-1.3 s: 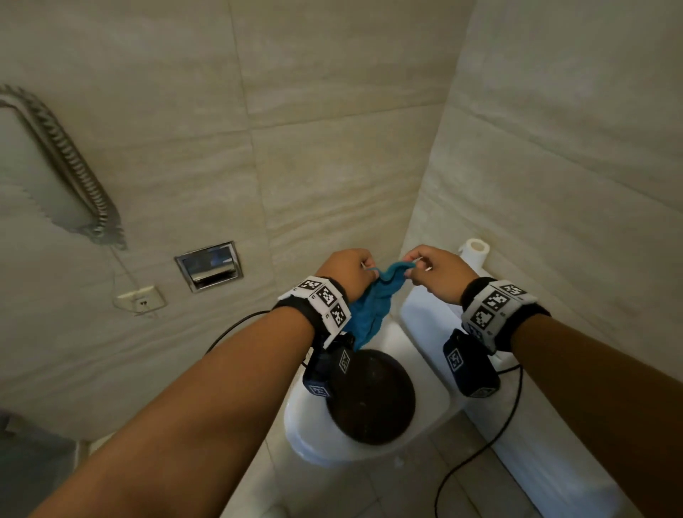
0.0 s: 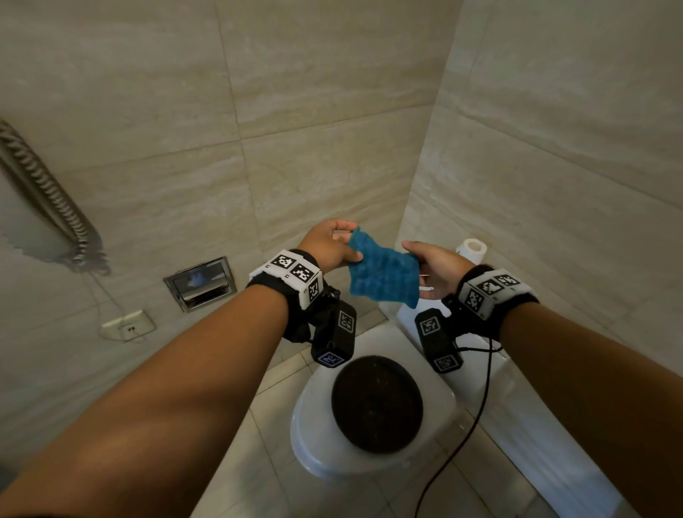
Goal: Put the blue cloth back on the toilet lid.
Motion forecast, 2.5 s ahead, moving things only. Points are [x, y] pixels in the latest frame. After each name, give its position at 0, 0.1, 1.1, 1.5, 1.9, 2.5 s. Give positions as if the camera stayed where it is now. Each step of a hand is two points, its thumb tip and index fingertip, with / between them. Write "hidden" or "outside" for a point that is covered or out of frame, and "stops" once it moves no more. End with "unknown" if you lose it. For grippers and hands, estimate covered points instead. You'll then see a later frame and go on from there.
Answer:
blue cloth: [382, 272] [381, 277] [362, 283] [362, 343] [370, 376] [377, 401]
left hand: [358, 257]/[359, 231] [358, 252]/[361, 228] [343, 265]/[339, 271] [350, 320]/[347, 313] [355, 372]/[363, 354] [359, 397]/[364, 380]
right hand: [401, 250]/[400, 263] [396, 257]/[395, 269] [391, 275]/[390, 281] [378, 332]/[384, 323] [387, 382]/[379, 367] [391, 402]/[388, 390]

